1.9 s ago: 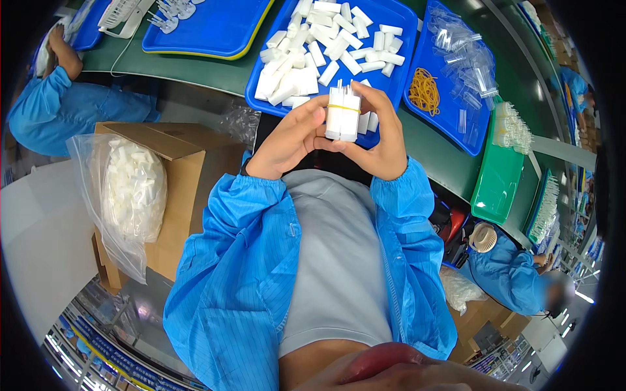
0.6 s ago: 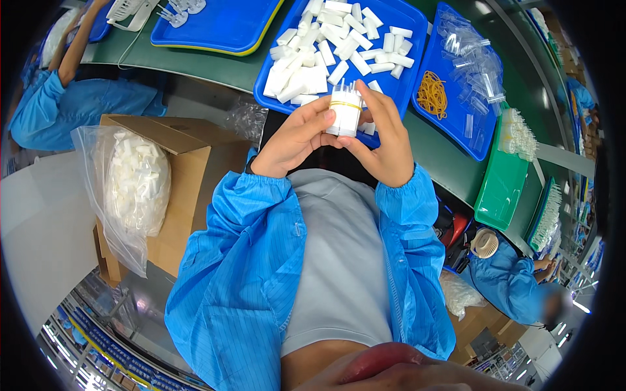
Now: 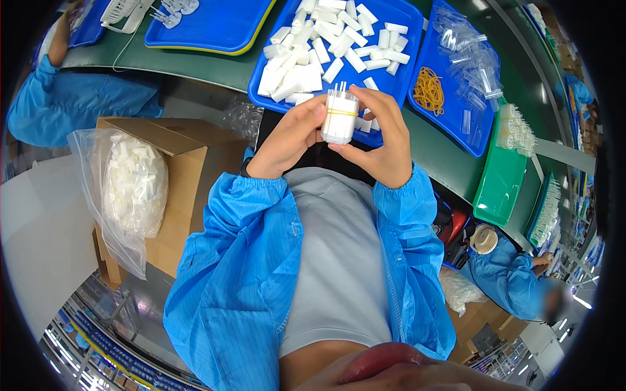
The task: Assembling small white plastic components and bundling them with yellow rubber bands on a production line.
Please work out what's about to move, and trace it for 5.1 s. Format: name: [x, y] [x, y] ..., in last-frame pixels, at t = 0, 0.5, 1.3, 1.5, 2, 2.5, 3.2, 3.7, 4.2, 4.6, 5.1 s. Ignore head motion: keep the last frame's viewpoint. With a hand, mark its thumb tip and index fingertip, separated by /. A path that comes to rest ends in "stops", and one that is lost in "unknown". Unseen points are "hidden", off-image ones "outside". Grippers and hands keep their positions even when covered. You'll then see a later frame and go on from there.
white parts bundle with yellow rubber band: [339, 116] [341, 117] [356, 122] [356, 122] [353, 120] [393, 123] [504, 145] [503, 146] hidden hidden hidden
large cardboard box: [184, 182] [184, 182] [184, 182] [184, 182] [184, 182] [184, 182] [184, 182] [184, 182] [184, 182] [168, 203] [173, 205]
left hand: [327, 107]/[343, 96] [328, 109]/[349, 102] [348, 141]/[337, 77] [349, 142]/[338, 77] [347, 142]/[337, 82] [352, 175]/[354, 89] [331, 167]/[351, 117] [152, 138]/[146, 131] [190, 176]/[185, 174] [184, 140]/[191, 151] [190, 148]/[197, 158]
right hand: [338, 145]/[353, 90] [335, 146]/[355, 89] [346, 146]/[357, 95] [344, 146]/[359, 92] [344, 139]/[354, 96] [383, 134]/[401, 103] [502, 146]/[511, 145] [504, 157]/[513, 153] [527, 163]/[548, 165] [304, 189]/[291, 180] [319, 174]/[310, 164]

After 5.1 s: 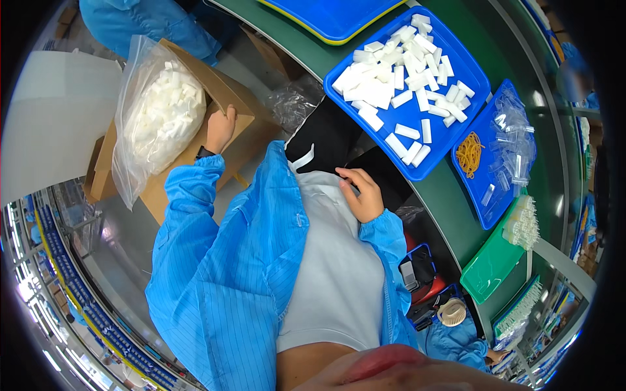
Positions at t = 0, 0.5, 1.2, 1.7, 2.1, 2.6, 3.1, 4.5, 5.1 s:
large cardboard box: [196, 147] [206, 137] [203, 126] [200, 131] [236, 122] stops
pronged plastic holder: outside outside outside outside outside outside outside [337, 68] [368, 95]
small white plastic piece: hidden hidden hidden hidden hidden hidden hidden [407, 114] [416, 125]
left hand: [233, 105]/[234, 117] [263, 97]/[258, 117] [285, 74]/[281, 94] [292, 70]/[289, 83] [292, 94]/[285, 102] [334, 4]/[335, 1] outside [327, 75]/[339, 57] [350, 87]/[371, 84]
right hand: [344, 183]/[341, 171] [347, 179]/[343, 169] [340, 168]/[334, 160] [334, 172]/[329, 161] [340, 169]/[336, 161] [345, 172]/[339, 164] [357, 183]/[351, 173] [404, 116]/[414, 92] [415, 137]/[427, 113]

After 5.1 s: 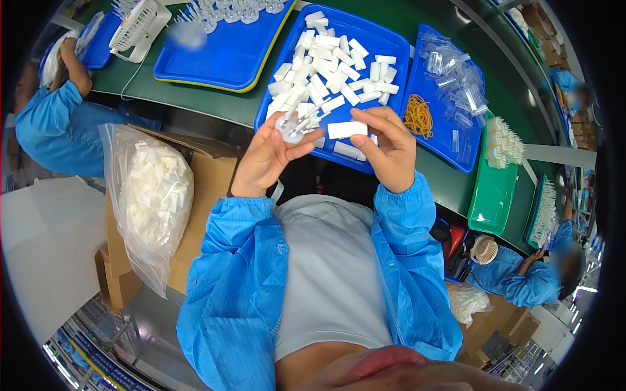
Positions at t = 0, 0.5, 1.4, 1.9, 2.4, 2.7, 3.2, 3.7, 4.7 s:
pronged plastic holder: [292, 127] [307, 136] [320, 167] [300, 141] [298, 136] [304, 140] [308, 148] [319, 159] [304, 146]
small white plastic piece: [347, 129] [354, 135] [336, 166] [316, 150] [317, 144] [324, 149] [328, 161] [339, 171] [322, 157]
small white plastic piece: [349, 132] [349, 132] [349, 132] [349, 131] [359, 118] [355, 135] [352, 143] [338, 157] [321, 142]
left hand: [275, 128]/[295, 110] [297, 139]/[304, 121] [322, 173]/[324, 152] [300, 156]/[300, 127] [298, 146]/[296, 122] [306, 151]/[302, 127] [310, 159]/[307, 135] [321, 168]/[323, 143] [303, 151]/[310, 131]
right hand: [352, 139]/[352, 113] [365, 143]/[363, 133] [363, 179]/[346, 168] [361, 135]/[357, 122] [369, 128]/[368, 119] [376, 145]/[366, 132] [374, 152]/[360, 139] [354, 165]/[343, 150] [363, 147]/[362, 137]

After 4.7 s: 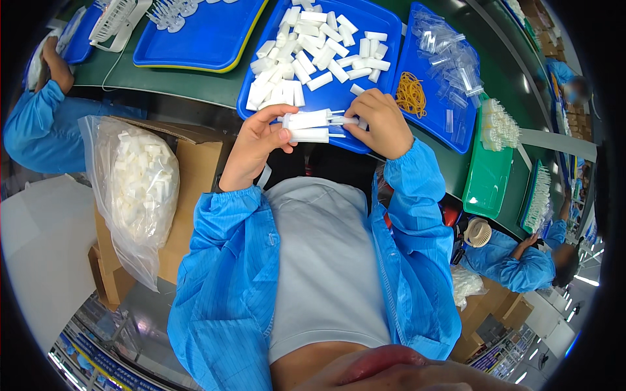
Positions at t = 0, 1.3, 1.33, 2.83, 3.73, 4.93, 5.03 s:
pronged plastic holder: [290, 125] [286, 121] [287, 121] [313, 143] [291, 127] [284, 116] [283, 116]
small white plastic piece: [309, 136] [302, 126] [302, 126] [333, 159] [315, 139] hidden hidden
small white plastic piece: [360, 122] [340, 122] [342, 120] [329, 140] [310, 124] [303, 113] [303, 113]
left hand: [289, 131]/[296, 109] [275, 113]/[283, 97] [277, 114]/[285, 98] [312, 146]/[318, 125] [292, 135]/[298, 106] [284, 121]/[283, 96] [285, 122]/[284, 97]
right hand: [354, 126]/[352, 115] [347, 132]/[345, 119] [348, 132]/[347, 118] [345, 154]/[340, 140] [357, 118]/[357, 110] [344, 124]/[341, 113] [343, 125]/[340, 114]

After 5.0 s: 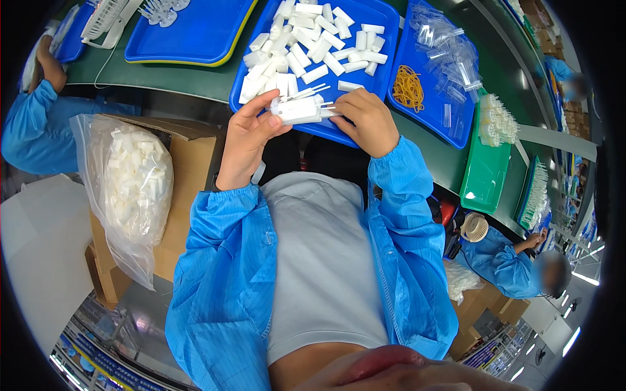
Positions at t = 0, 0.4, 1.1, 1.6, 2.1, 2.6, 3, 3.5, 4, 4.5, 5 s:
pronged plastic holder: [277, 110] [287, 115] [309, 132] [295, 120] [288, 118] [296, 126] [301, 133] [308, 142] [296, 123] stops
small white plastic piece: [297, 107] [309, 115] [329, 141] hidden hidden hidden hidden hidden hidden hidden hidden
small white plastic piece: [331, 111] [349, 101] [324, 126] [315, 113] [307, 110] [317, 123] [320, 131] [329, 144] hidden hidden hidden
small white plastic piece: [349, 87] [349, 87] [349, 87] [351, 90] [362, 95] [352, 107] [350, 114] [324, 133] [302, 106] [304, 104] [312, 108]
clear plastic sleeve: [447, 115] [447, 115] [447, 115] [447, 115] [447, 115] [447, 115] [447, 115] [447, 115] [447, 115] [451, 113] [367, 112]
left hand: [279, 116]/[277, 91] [289, 125]/[287, 95] [312, 148]/[317, 110] [297, 129]/[300, 102] [290, 121]/[291, 99] [299, 137]/[299, 108] [302, 143]/[306, 115] [311, 157]/[318, 123] [287, 125]/[294, 97] [284, 116]/[299, 94] [293, 119]/[305, 101]
right hand: [338, 119]/[335, 108] [363, 111]/[358, 99] [342, 135]/[332, 116] [357, 97]/[356, 85] [367, 106]/[368, 93] [367, 118]/[357, 103] [361, 126]/[350, 114] [337, 141]/[328, 123] [413, 96]/[417, 89] [446, 116]/[453, 107] [371, 122]/[364, 103]

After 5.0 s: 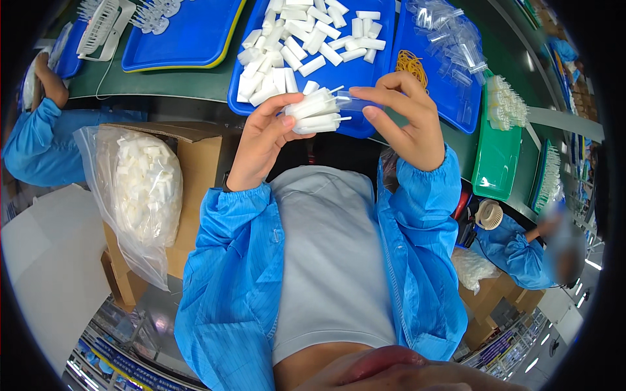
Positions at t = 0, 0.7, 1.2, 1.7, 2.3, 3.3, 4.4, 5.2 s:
clear plastic sleeve: [356, 102] [326, 110] [339, 114] [332, 112] [332, 113] [335, 116] [334, 114] [310, 116]
left hand: [290, 114]/[301, 95] [317, 132]/[318, 105] [317, 133]/[311, 111] [313, 130]/[312, 107] [315, 131]/[310, 108] [315, 129]/[311, 109] [278, 104]/[293, 89] [282, 109]/[308, 102]
right hand: [370, 112]/[360, 92] [335, 118]/[336, 70] [348, 127]/[351, 99] [350, 124]/[341, 103] [338, 124]/[343, 92] [341, 130]/[349, 107] [351, 125]/[348, 105] [333, 130]/[323, 109]

